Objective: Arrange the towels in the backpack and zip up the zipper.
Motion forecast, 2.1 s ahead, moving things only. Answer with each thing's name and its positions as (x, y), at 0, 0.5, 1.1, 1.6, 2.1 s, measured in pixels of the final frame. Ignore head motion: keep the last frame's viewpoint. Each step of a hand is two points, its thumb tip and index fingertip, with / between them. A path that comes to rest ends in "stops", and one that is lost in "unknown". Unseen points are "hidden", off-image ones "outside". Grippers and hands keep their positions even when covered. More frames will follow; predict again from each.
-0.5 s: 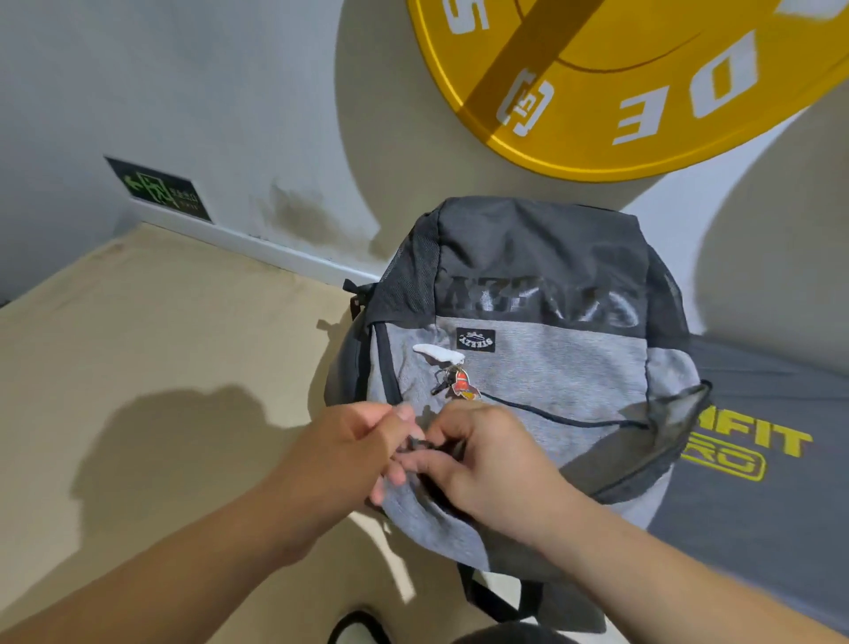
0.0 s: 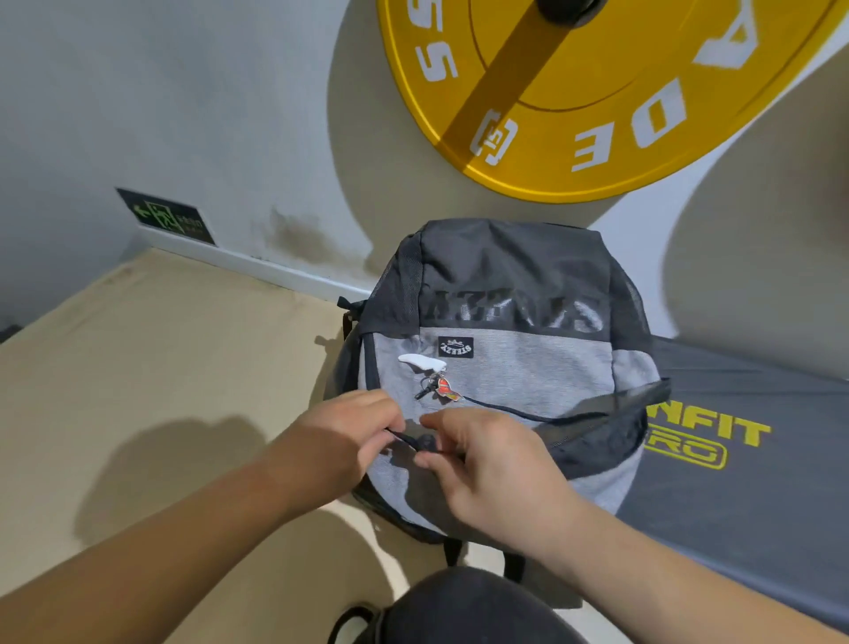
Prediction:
gray and black backpack: (496, 376) (515, 377) (553, 374) (554, 374) (530, 376)
left hand: (386, 437)/(393, 434) (372, 413)/(375, 418) (570, 449)/(526, 443) (616, 464)/(574, 437) (604, 438)/(590, 441)
right hand: (422, 456)/(449, 457) (554, 451)/(606, 454) (640, 411)/(686, 421) (641, 415)/(656, 412) (656, 424)/(657, 429)

